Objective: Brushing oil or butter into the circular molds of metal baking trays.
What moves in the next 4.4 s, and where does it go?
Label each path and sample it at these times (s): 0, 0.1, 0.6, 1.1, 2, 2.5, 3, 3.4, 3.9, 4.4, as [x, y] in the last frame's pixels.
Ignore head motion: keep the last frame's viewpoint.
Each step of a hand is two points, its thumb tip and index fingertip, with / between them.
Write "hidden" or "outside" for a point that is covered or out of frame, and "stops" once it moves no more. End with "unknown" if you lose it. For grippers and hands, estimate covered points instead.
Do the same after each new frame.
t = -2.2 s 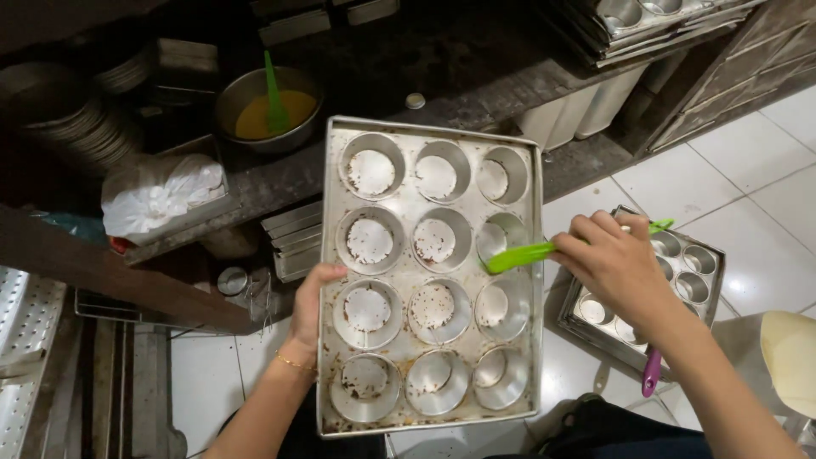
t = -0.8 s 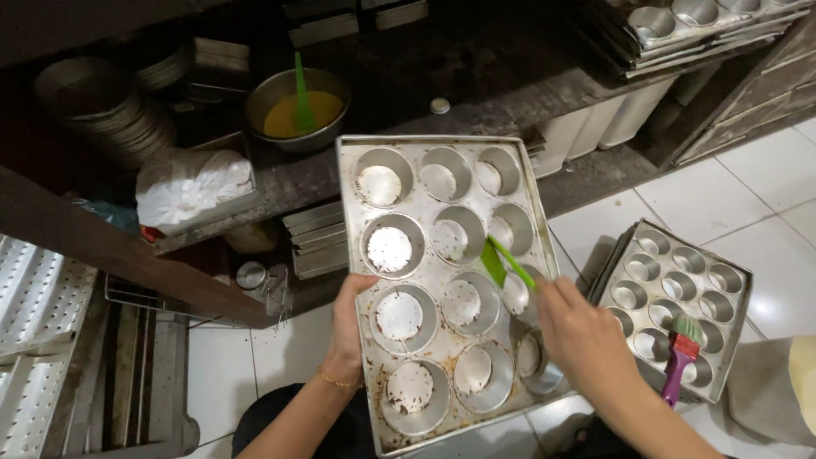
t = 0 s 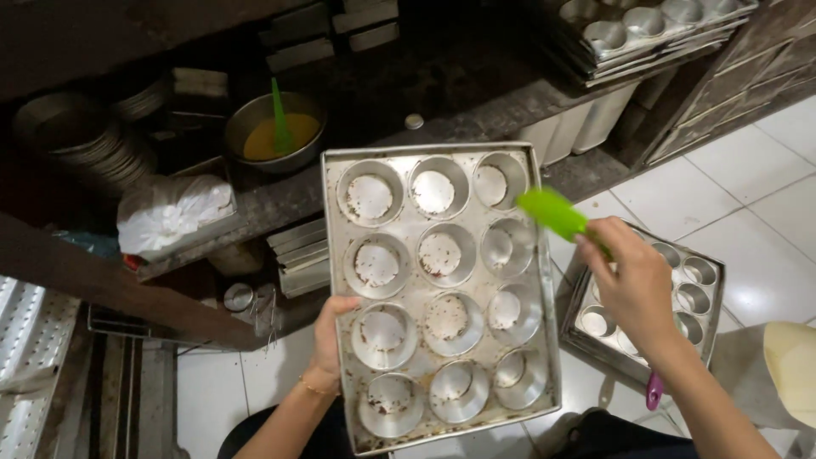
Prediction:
metal twelve-cup muffin tray: [441, 293] [444, 295] [448, 301] [463, 316] [457, 315] [467, 322] [473, 323] [496, 342] [484, 329] [466, 317]
green plastic spatula: [584, 232] [574, 236] [573, 230] [598, 214] [622, 209] [581, 216] [572, 225] [518, 222] [528, 218] [618, 220]
left hand: [355, 299]/[395, 297] [355, 299]/[393, 295] [352, 302]/[388, 299] [368, 312]/[402, 312] [367, 307]/[400, 312] [380, 310]/[412, 315] [389, 307]/[420, 313] [412, 314]/[442, 324] [406, 308]/[434, 309] [374, 300]/[414, 305]
right hand: [580, 239]/[587, 233] [576, 242]/[584, 236] [564, 248]/[573, 246] [599, 221]/[611, 221] [620, 215]/[630, 214] [574, 223]/[584, 223] [584, 240]/[572, 220] [537, 241]/[527, 221] [541, 238]/[537, 223] [623, 228]/[623, 220]

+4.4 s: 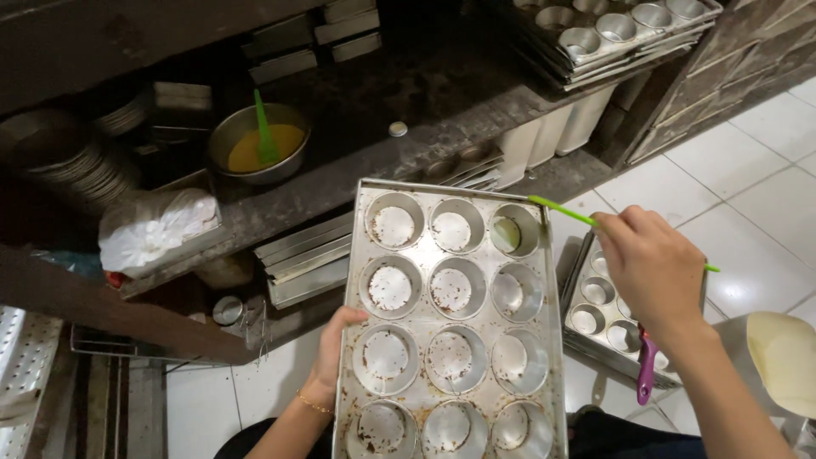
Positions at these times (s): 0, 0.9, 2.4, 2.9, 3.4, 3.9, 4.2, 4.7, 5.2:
metal twelve-cup muffin tray: [454, 324] [459, 330] [426, 281] [421, 277] [410, 269] [417, 280] [420, 282] [425, 283] [439, 278]
green plastic spatula: [595, 223] [525, 229] [511, 283] [509, 282] [492, 300] [506, 277] [496, 290] [481, 298] [525, 270]
left hand: [361, 311]/[402, 314] [367, 312]/[407, 321] [362, 299]/[385, 286] [374, 315]/[362, 262] [380, 320]/[357, 265] [355, 304]/[370, 277] [351, 302]/[379, 287] [354, 299]/[389, 291] [348, 282]/[380, 279]
right hand: [600, 231]/[600, 223] [544, 240]/[533, 226] [510, 284]/[512, 270] [508, 283]/[514, 285] [492, 301]/[495, 295] [519, 291]/[500, 263] [513, 301]/[488, 274] [501, 310]/[470, 281] [523, 284]/[528, 275]

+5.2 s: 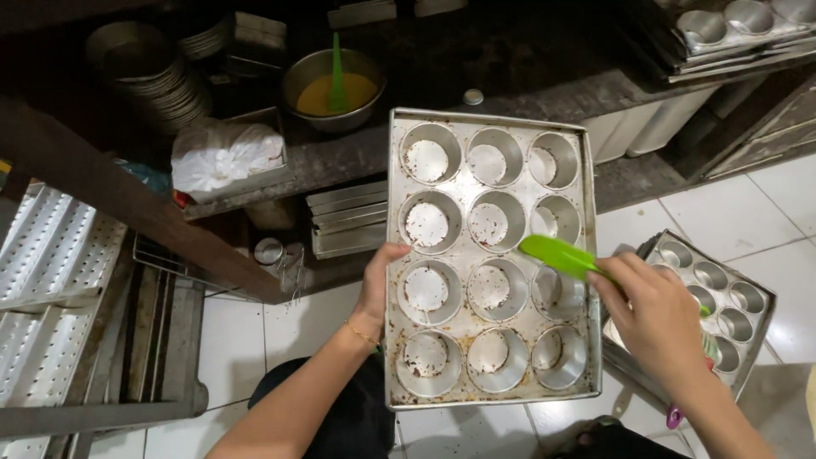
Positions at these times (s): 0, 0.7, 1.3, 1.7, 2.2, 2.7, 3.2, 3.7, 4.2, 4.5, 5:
metal twelve-cup muffin tray: [493, 259] [501, 275] [482, 256] [458, 240] [438, 235] [447, 228] [467, 237] [445, 226] [445, 224] [450, 225] [473, 241]
green plastic spatula: [592, 268] [557, 272] [549, 290] [503, 322] [506, 324] [572, 287] [532, 299] [531, 301] [539, 289] [589, 277] [541, 291]
left hand: [402, 246]/[432, 249] [424, 255]/[453, 262] [419, 251]/[444, 255] [404, 251]/[408, 216] [384, 252]/[385, 223] [364, 237]/[390, 236] [381, 235]/[408, 238] [375, 248]/[399, 242] [384, 255]/[401, 242] [371, 244]/[395, 239] [390, 242]/[418, 242]
right hand: [587, 282]/[592, 273] [556, 286]/[558, 275] [547, 310]/[550, 297] [510, 341]/[516, 328] [517, 342]/[515, 321] [571, 300]/[576, 293] [532, 307]/[539, 299] [532, 302]/[539, 298] [532, 301]/[537, 305] [574, 289]/[580, 290] [539, 299]/[552, 291]

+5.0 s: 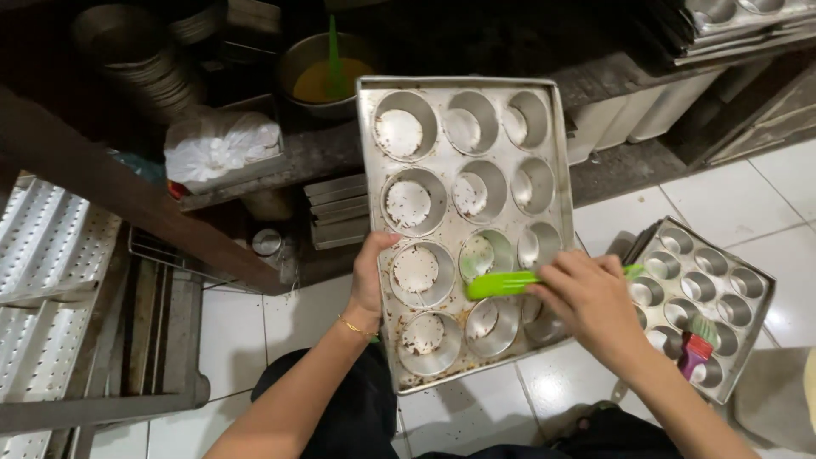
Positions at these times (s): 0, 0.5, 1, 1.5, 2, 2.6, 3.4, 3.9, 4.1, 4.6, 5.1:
metal twelve-cup muffin tray: [469, 231] [490, 241] [490, 242] [482, 229] [474, 225] [449, 211] [461, 219] [480, 229] [480, 230] [496, 234] [481, 212]
green plastic spatula: [538, 280] [534, 295] [513, 323] [534, 298] [524, 315] [525, 318] [523, 325] [506, 308] [513, 312] [490, 311] [476, 323]
left hand: [385, 233]/[413, 232] [410, 237]/[439, 237] [413, 235]/[440, 234] [396, 224]/[425, 228] [391, 226]/[416, 228] [375, 220]/[402, 219] [384, 221]/[412, 222] [400, 224]/[427, 227] [400, 224]/[426, 229] [430, 228]/[456, 222] [414, 221]/[430, 197]
right hand: [537, 289]/[549, 280] [535, 309]/[534, 295] [518, 329]/[521, 313] [518, 316]/[537, 308] [517, 324]/[533, 317] [522, 330]/[538, 322] [516, 338]/[529, 322] [499, 322]/[514, 312] [508, 321]/[523, 313] [482, 323]/[499, 318] [470, 340]/[492, 337]

